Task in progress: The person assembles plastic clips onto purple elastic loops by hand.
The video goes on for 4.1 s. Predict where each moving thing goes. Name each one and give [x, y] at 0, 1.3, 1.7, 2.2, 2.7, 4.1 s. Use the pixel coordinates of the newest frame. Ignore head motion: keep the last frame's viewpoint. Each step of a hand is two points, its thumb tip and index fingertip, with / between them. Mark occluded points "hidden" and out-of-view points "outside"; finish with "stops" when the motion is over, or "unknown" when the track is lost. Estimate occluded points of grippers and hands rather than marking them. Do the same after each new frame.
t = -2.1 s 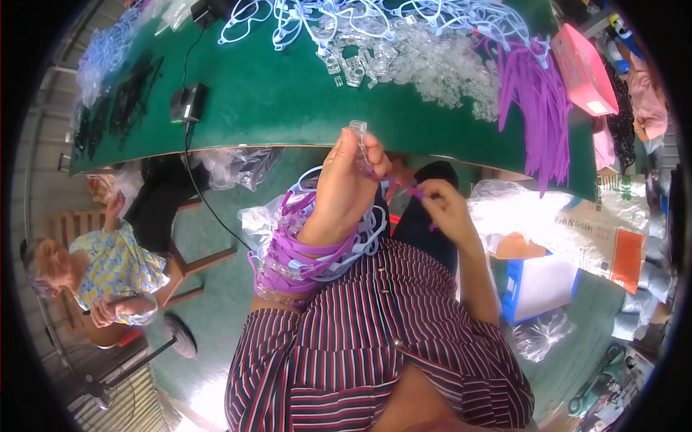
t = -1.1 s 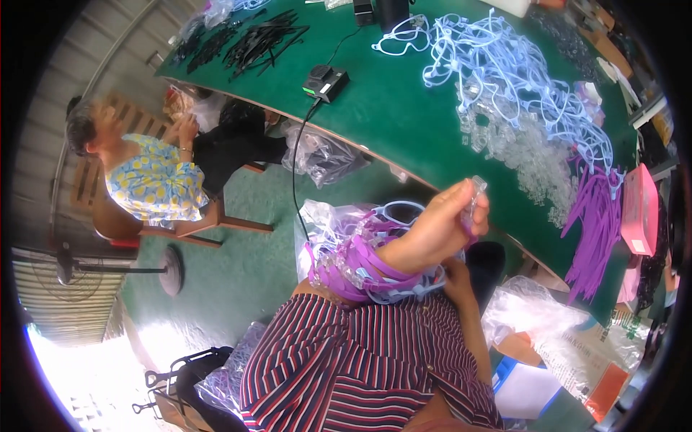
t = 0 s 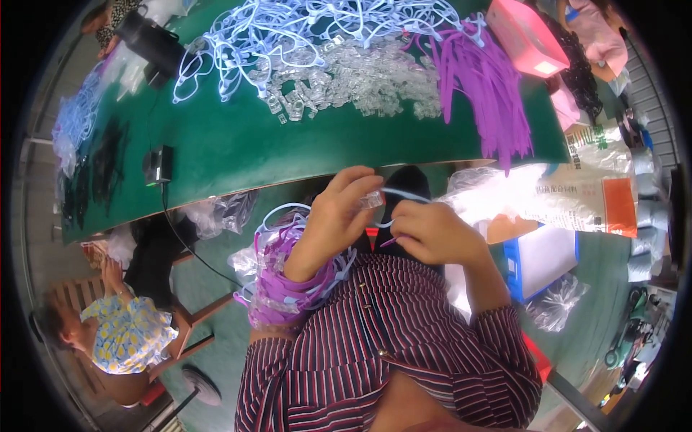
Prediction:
purple elastic strap: [389, 242] [396, 230] [388, 198] [385, 196] [395, 217] [401, 237]
light blue goggle frame: [404, 195] [384, 194] [380, 191] [378, 188] [381, 195] [402, 225]
clear plastic clip: [371, 200] [360, 193] [360, 198] [363, 200] [366, 205] [386, 229]
left hand: [367, 205]/[377, 180] [373, 199]/[378, 197] [378, 201]/[380, 198] [379, 202]/[379, 197] [378, 208]/[376, 198] [389, 238]/[395, 226]
right hand: [403, 242]/[401, 233] [389, 234]/[388, 226] [402, 206]/[403, 199] [394, 208]/[394, 198] [393, 210]/[388, 208] [413, 209]/[407, 212]

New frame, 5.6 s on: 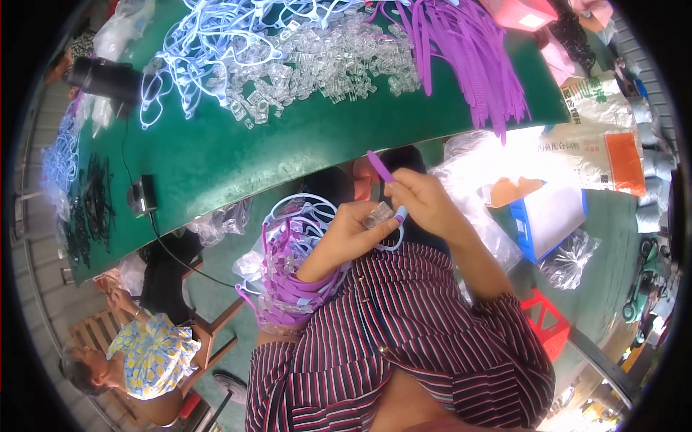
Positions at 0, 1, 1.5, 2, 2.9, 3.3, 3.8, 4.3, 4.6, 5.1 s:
purple elastic strap: [382, 170] [364, 103] [369, 182] [376, 211] [394, 199] [385, 203] [389, 207] [384, 191] [382, 199] [377, 203]
light blue goggle frame: [397, 229] [397, 185] [376, 217] [385, 234] [392, 227] [389, 227] [380, 229] [389, 228] [387, 222] [387, 233]
clear plastic clip: [378, 215] [364, 203] [327, 181] [352, 193] [352, 194] [357, 200] [340, 197] [371, 197] [365, 199] [360, 198]
left hand: [394, 220]/[391, 222] [375, 208]/[372, 197] [341, 181]/[354, 179] [362, 202]/[375, 200] [363, 200]/[375, 195] [376, 206]/[379, 203] [361, 200]/[364, 204] [373, 200]/[380, 197] [366, 200]/[374, 200] [347, 196]/[359, 202]
right hand: [392, 186]/[392, 191] [369, 102]/[377, 94] [380, 179]/[370, 165] [388, 212]/[375, 196] [406, 192]/[410, 193] [394, 197]/[399, 193] [391, 214]/[395, 203] [399, 199]/[392, 190] [392, 206]/[388, 195] [385, 210]/[381, 199]

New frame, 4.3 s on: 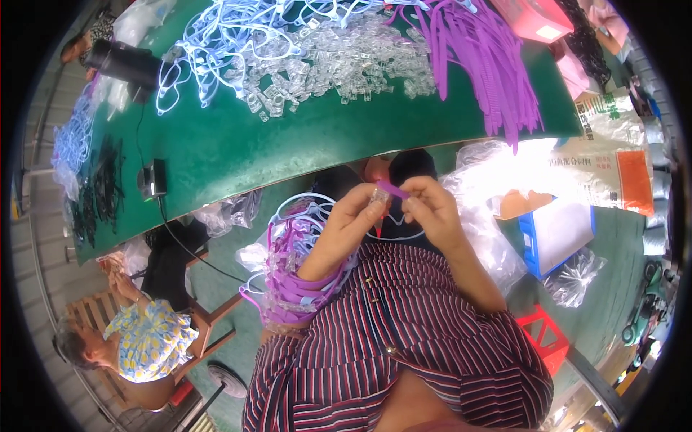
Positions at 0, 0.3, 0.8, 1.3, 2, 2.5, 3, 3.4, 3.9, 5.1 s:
purple elastic strap: [394, 191] [391, 198] [386, 202] [387, 204] [403, 200] [402, 205] [383, 211] [398, 208] [394, 217] [399, 211]
light blue goggle frame: [396, 229] [395, 222] [394, 234] [394, 232] [400, 232] [404, 231] [400, 219] [397, 210] [394, 198] hidden
clear plastic clip: [379, 195] [373, 197] [369, 196] [370, 198] [385, 203] [384, 208] [378, 221] [384, 208] hidden [385, 217]
left hand: [381, 199]/[389, 197] [375, 199]/[382, 199] [356, 193]/[368, 200] [358, 192]/[371, 202] [380, 201]/[385, 205] [386, 206]/[390, 203] [368, 202]/[375, 209] [385, 212]/[393, 212] [394, 223]/[392, 229] [383, 216]/[391, 222]
right hand: [408, 200]/[402, 191] [401, 207]/[397, 196] [393, 210]/[390, 200] [390, 210]/[389, 200] [398, 199]/[399, 188] [408, 207]/[405, 201] [391, 219]/[386, 205] [391, 213]/[392, 200] [395, 216]/[399, 225] [392, 223]/[392, 205]

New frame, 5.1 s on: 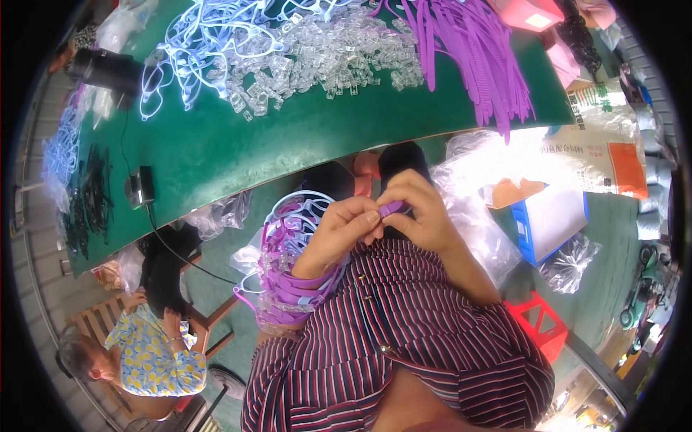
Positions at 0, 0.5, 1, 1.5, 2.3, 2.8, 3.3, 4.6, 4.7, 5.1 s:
purple elastic strap: [391, 207] [394, 206] [398, 204] [315, 196] [298, 287] stops
light blue goggle frame: hidden hidden hidden [378, 170] [318, 200] [318, 200] hidden hidden hidden hidden
clear plastic clip: [377, 214] [376, 213] [380, 213] [326, 218] hidden hidden hidden hidden hidden hidden
light blue goggle frame: hidden hidden hidden hidden [338, 9] [396, 29] [353, 188] [378, 187] [371, 182] [366, 182]
purple elastic strap: hidden hidden hidden hidden hidden hidden hidden [522, 54] [536, 81] [389, 205]
left hand: [375, 213]/[383, 218] [369, 210]/[377, 217] [372, 207]/[380, 217] [363, 180]/[378, 177] [386, 194]/[397, 188] [375, 183]/[385, 177] [311, 159]/[336, 153] [359, 179]/[379, 171] [353, 176]/[375, 165] [356, 187]/[370, 167]
right hand: [385, 219]/[385, 201] [392, 218]/[389, 198] [395, 202]/[395, 183] [334, 236]/[336, 231] [330, 21]/[334, 4] [424, 69]/[418, 51] [430, 170]/[423, 159] [515, 56]/[518, 47] [524, 84]/[527, 74] [388, 211]/[385, 204]

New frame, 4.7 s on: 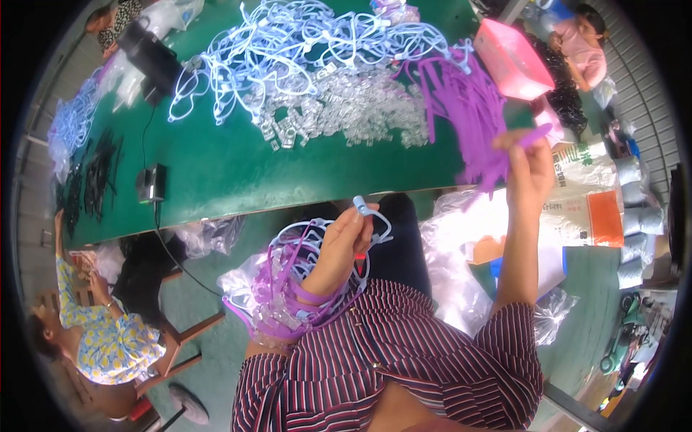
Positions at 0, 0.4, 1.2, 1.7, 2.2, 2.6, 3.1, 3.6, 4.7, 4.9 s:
light blue goggle frame: [374, 220] [370, 220] [374, 238] [384, 257] [391, 265] [390, 266] [383, 273] [392, 293] [401, 295] [401, 299]
purple elastic strap: [517, 145] [387, 242] [396, 275] [398, 305] [403, 308] [408, 309] [403, 306] [397, 320] [424, 249] [409, 246]
left hand: [360, 213]/[378, 207] [362, 223]/[375, 208] [379, 251]/[389, 232] [390, 271]/[400, 252] [397, 278]/[408, 259] [398, 281]/[407, 262] [392, 290]/[404, 275] [394, 310]/[402, 304] [395, 290]/[399, 288] [400, 291]/[400, 291]
right hand: [508, 147]/[511, 139] [385, 246]/[384, 241] [396, 255]/[387, 252] [403, 269]/[397, 268] [410, 274]/[405, 273] [413, 275]/[407, 273] [428, 272]/[421, 264] [412, 302]/[407, 301] [431, 256]/[424, 255] [416, 252]/[417, 248]

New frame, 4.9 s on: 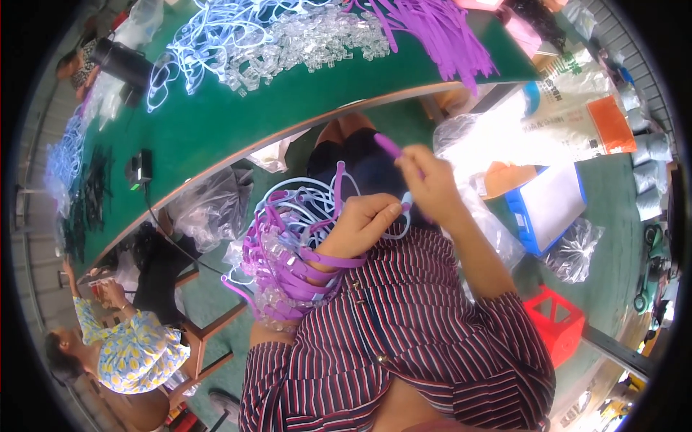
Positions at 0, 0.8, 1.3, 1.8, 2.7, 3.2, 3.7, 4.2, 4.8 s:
light blue goggle frame: [401, 216] [401, 188] [424, 183] [407, 186] [396, 189] [400, 193] [406, 174] [413, 152] [409, 155]
purple elastic strap: [396, 153] [412, 128] [405, 133] [391, 151] [376, 148] [378, 160] [377, 165] [381, 171] [375, 179]
clear plastic clip: hidden hidden [350, 98] [372, 147] hidden hidden hidden hidden hidden
clear plastic clip: hidden hidden hidden hidden hidden hidden [293, 101] [360, 166] [351, 171]
left hand: [397, 205]/[399, 209] [315, 74]/[305, 71] [341, 97]/[347, 100] [371, 147]/[377, 140] [322, 109]/[320, 108] [285, 97]/[279, 91] [284, 110]/[284, 106] [339, 157]/[358, 167] [331, 159]/[348, 180]
right hand: [404, 158]/[405, 155] [423, 130]/[414, 140] [415, 138]/[415, 140] [400, 157]/[404, 156] [386, 159]/[393, 153] [387, 169]/[392, 164] [388, 173]/[392, 167] [390, 185]/[391, 168] [388, 192]/[387, 176]

